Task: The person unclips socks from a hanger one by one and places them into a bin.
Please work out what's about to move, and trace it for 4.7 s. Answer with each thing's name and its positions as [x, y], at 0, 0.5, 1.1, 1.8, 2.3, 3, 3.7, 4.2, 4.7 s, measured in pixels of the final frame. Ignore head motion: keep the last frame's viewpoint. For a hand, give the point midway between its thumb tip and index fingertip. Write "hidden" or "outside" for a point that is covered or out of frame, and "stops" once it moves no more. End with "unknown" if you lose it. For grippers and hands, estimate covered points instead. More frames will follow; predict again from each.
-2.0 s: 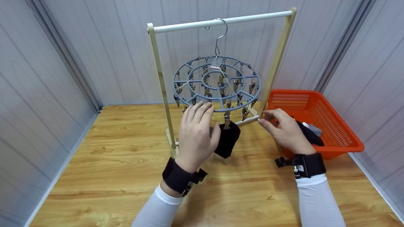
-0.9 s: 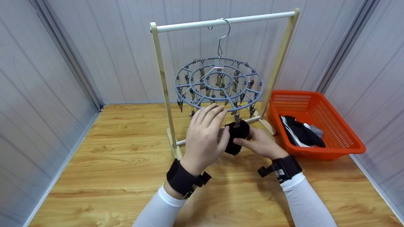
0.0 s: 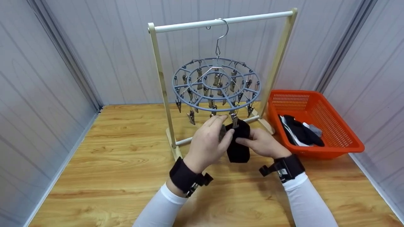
black sock: [238, 142] [236, 143] [235, 145] [235, 145] [236, 145] [240, 145] [251, 139] [258, 135] [273, 131]
left hand: [229, 121] [229, 119] [230, 121] [227, 122] [226, 122] [223, 121] [224, 120] [221, 115] [211, 108]
right hand: [233, 139] [229, 143] [228, 145] [230, 145] [231, 145] [236, 145] [247, 139] [254, 135] [269, 124]

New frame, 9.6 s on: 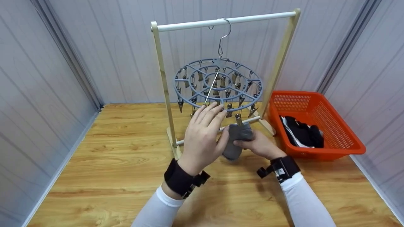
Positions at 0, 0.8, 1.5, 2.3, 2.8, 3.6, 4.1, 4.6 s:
gray sock: [236, 140] [238, 144] [234, 147] [232, 147] [232, 148] [236, 148] [250, 146] [255, 141]
left hand: [225, 117] [233, 123] [229, 120] stops
right hand: [231, 137] [231, 140] [227, 143] [225, 145] [227, 147] [233, 149] [244, 144] [248, 136]

